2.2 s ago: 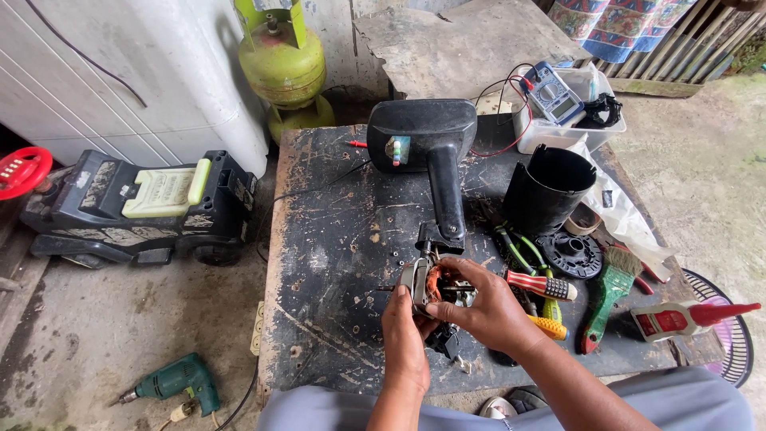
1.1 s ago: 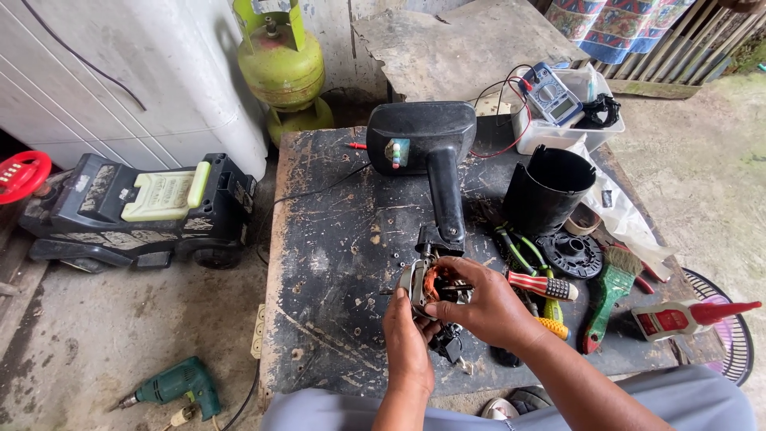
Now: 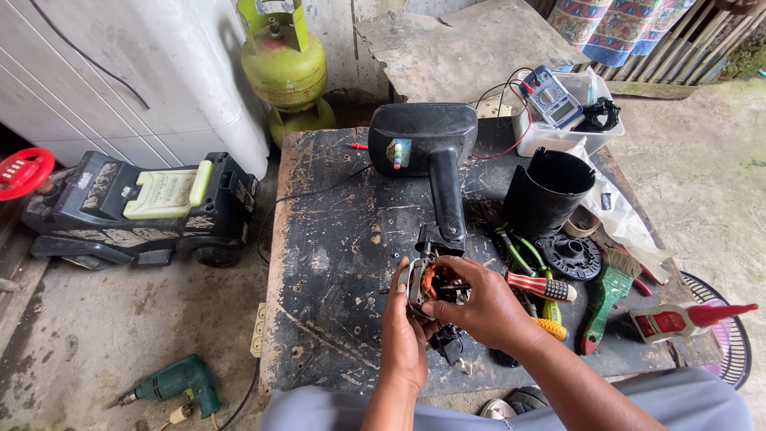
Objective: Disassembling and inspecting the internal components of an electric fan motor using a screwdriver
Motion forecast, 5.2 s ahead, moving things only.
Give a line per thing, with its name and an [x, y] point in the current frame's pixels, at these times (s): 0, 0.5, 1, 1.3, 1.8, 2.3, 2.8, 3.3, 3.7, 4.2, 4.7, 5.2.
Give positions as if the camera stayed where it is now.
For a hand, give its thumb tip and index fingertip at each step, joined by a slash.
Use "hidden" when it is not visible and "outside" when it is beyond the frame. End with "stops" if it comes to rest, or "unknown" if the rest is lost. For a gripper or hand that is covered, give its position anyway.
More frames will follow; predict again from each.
fan motor with copper windings: [426, 286] [429, 288] [428, 290] [435, 290] [429, 290] [420, 283] [419, 284] [419, 285] [415, 285] [409, 282] [412, 283] [417, 284]
left hand: [402, 291]/[408, 259] [407, 296]/[415, 260] [405, 293]/[414, 262] [414, 289]/[420, 261] [401, 295]/[411, 263] [406, 290]/[418, 277] [407, 292]/[416, 276] [406, 292]/[413, 276] [391, 294]/[411, 271] [380, 295]/[407, 279] [387, 292]/[409, 272] [402, 290]/[412, 275]
right hand: [428, 314]/[435, 265] [435, 317]/[437, 265] [432, 320]/[440, 265] [439, 322]/[444, 265] [428, 317]/[437, 266] [433, 291]/[440, 272] [438, 280]/[453, 290] [436, 275]/[455, 296] [463, 281]/[462, 283] [414, 323]/[423, 261] [419, 322]/[426, 261] [437, 288]/[439, 278]

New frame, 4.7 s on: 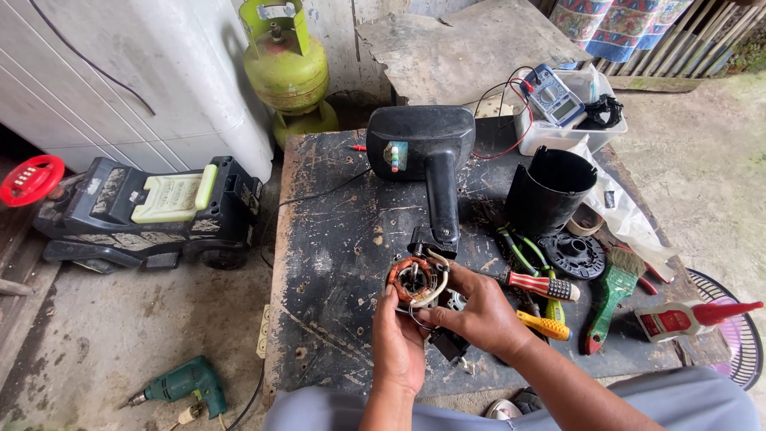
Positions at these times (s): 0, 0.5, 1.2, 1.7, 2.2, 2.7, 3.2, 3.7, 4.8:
yellow-handled screwdriver: [540, 323] [540, 323] [540, 323] [540, 323] [540, 323] [540, 323] [540, 323] [540, 323] [521, 318]
left hand: [390, 292]/[412, 271] [405, 289]/[415, 274] [412, 293]/[411, 272] [414, 292]/[412, 271] [415, 292]/[413, 270] [417, 290]/[414, 268] [415, 290]/[413, 270] [415, 291]/[415, 272] [383, 286]/[401, 269]
right hand: [423, 322]/[429, 261] [439, 287]/[442, 278] [439, 271]/[463, 292] [445, 272]/[469, 291] [444, 277]/[464, 290] [448, 277]/[462, 286] [447, 279]/[463, 290] [445, 275]/[465, 288] [545, 335]/[540, 314]

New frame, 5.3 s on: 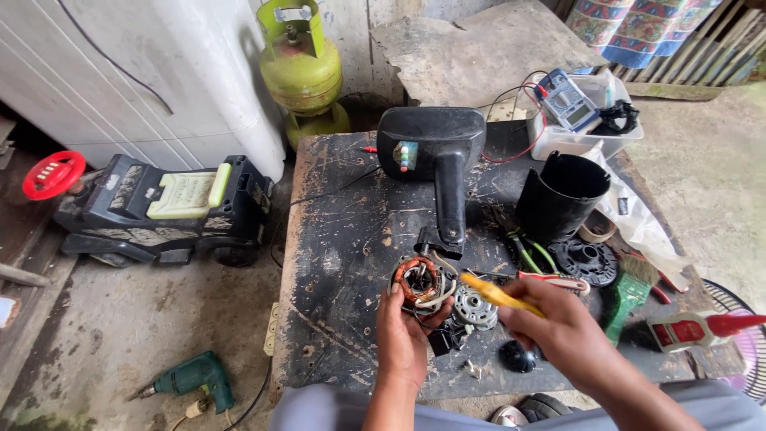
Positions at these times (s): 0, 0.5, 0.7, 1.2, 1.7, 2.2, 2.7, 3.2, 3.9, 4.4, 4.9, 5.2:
fan motor with copper windings: [420, 283] [420, 283] [419, 283] [422, 282] [429, 282] [432, 282] [439, 285] [420, 279] [416, 287] stops
yellow-handled screwdriver: [493, 293] [500, 256] [487, 274] [479, 293] [512, 331] [509, 332] [524, 286] [511, 294] hidden hidden hidden hidden
left hand: [397, 287]/[414, 272] [399, 289]/[412, 272] [400, 285]/[413, 275] [404, 284]/[416, 275] [432, 294]/[421, 270] [437, 294]/[425, 272] [421, 291]/[425, 277] [404, 279]/[402, 271] [404, 287]/[400, 277] stops
right hand: [503, 313]/[493, 304] [505, 269]/[490, 272] [490, 300]/[495, 289] [497, 306]/[502, 290] [516, 358]/[526, 348] [515, 354]/[532, 362] [516, 303]/[499, 313] [510, 316]/[520, 307] [434, 279]/[452, 290] [439, 277]/[449, 283] [433, 279]/[447, 285] [437, 276]/[445, 277]

